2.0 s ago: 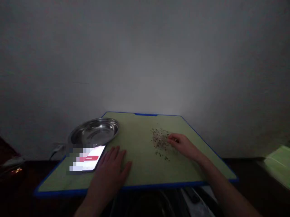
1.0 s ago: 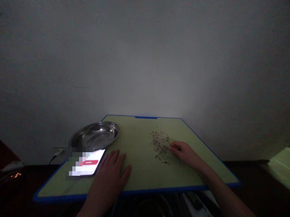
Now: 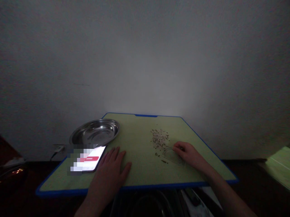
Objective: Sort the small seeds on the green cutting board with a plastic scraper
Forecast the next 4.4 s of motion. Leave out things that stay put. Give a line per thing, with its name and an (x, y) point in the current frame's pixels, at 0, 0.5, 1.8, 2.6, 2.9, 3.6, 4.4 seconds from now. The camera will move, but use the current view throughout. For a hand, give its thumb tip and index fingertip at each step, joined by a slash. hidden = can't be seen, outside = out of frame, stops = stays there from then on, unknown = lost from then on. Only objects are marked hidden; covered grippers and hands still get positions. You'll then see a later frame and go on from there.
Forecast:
clear semicircular plastic scraper: (174, 155) (171, 154) (169, 153) (165, 155) (171, 151) (171, 151) (170, 149)
right hand: (173, 148)/(175, 153) (171, 147)/(172, 152) (171, 146)/(172, 152) (167, 148)/(168, 154) (171, 145)/(172, 151) (172, 145)/(173, 150) (170, 143)/(170, 148)

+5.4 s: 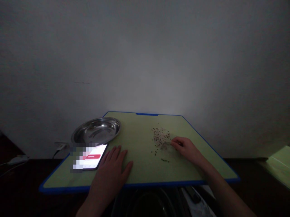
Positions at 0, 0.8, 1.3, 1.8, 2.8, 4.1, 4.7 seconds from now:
clear semicircular plastic scraper: (170, 148) (165, 143) (163, 141) (161, 140) (143, 136) (141, 136) (143, 142)
right hand: (170, 142)/(171, 147) (167, 138)/(167, 142) (166, 137)/(165, 140) (163, 136)/(162, 140) (146, 132)/(145, 134) (145, 134)/(143, 135) (147, 138)/(145, 140)

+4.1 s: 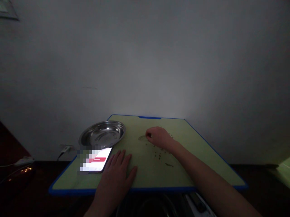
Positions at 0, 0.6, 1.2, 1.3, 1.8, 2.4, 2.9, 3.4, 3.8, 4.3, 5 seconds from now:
clear semicircular plastic scraper: (146, 140) (148, 145) (151, 149) (151, 150) (149, 151) (149, 153) (161, 151) (162, 151) (159, 150) (140, 164) (161, 156)
left hand: (134, 167)/(131, 156) (133, 168)/(131, 157) (133, 167)/(131, 156) (134, 167)/(131, 156) (133, 168)/(131, 157) (133, 168)/(131, 157) (133, 168)/(131, 156) (132, 168)/(130, 157) (133, 168)/(131, 156) (121, 167)/(126, 154) (126, 162)/(130, 154)
right hand: (149, 137)/(147, 138) (152, 142)/(150, 143) (156, 146)/(153, 147) (156, 147)/(153, 148) (154, 148)/(152, 149) (154, 151)/(152, 153) (166, 148)/(164, 150) (167, 149)/(165, 150) (164, 148)/(162, 149) (148, 160)/(145, 161) (168, 153)/(165, 155)

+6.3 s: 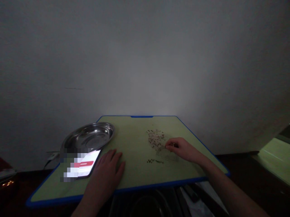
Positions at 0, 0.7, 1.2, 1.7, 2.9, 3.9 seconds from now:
clear semicircular plastic scraper: (167, 154) (174, 160) (174, 158) (172, 156) (153, 163) (150, 176)
small cluster of dark seeds: (155, 162) (155, 162) (155, 162) (155, 162) (153, 170) (148, 186)
right hand: (167, 146)/(166, 150) (175, 153)/(173, 156) (175, 151)/(174, 154) (175, 149)/(173, 153) (153, 156)/(152, 158) (149, 167)/(148, 170)

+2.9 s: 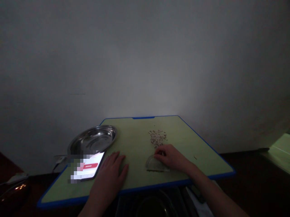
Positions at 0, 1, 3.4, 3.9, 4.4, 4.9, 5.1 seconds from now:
clear semicircular plastic scraper: (156, 163) (153, 177) (165, 169) (165, 169) (171, 147) (158, 141) (160, 138)
small cluster of dark seeds: (155, 171) (152, 186) hidden hidden hidden hidden hidden
right hand: (156, 156)/(155, 158) (152, 168)/(151, 171) (166, 162)/(167, 166) (166, 162)/(167, 165) (170, 142)/(170, 146) (159, 136)/(159, 138) (161, 134)/(161, 135)

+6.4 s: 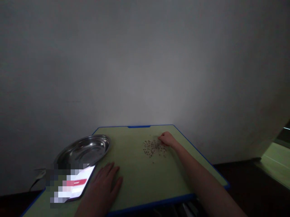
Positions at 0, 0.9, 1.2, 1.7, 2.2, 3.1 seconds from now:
clear semicircular plastic scraper: (158, 142) (164, 140) (148, 143) (158, 143) (169, 144) (170, 146)
right hand: (157, 138)/(158, 139) (164, 139)/(166, 140) (148, 140)/(150, 140) (158, 141)/(159, 140) (169, 142)/(171, 142) (171, 144)/(173, 145)

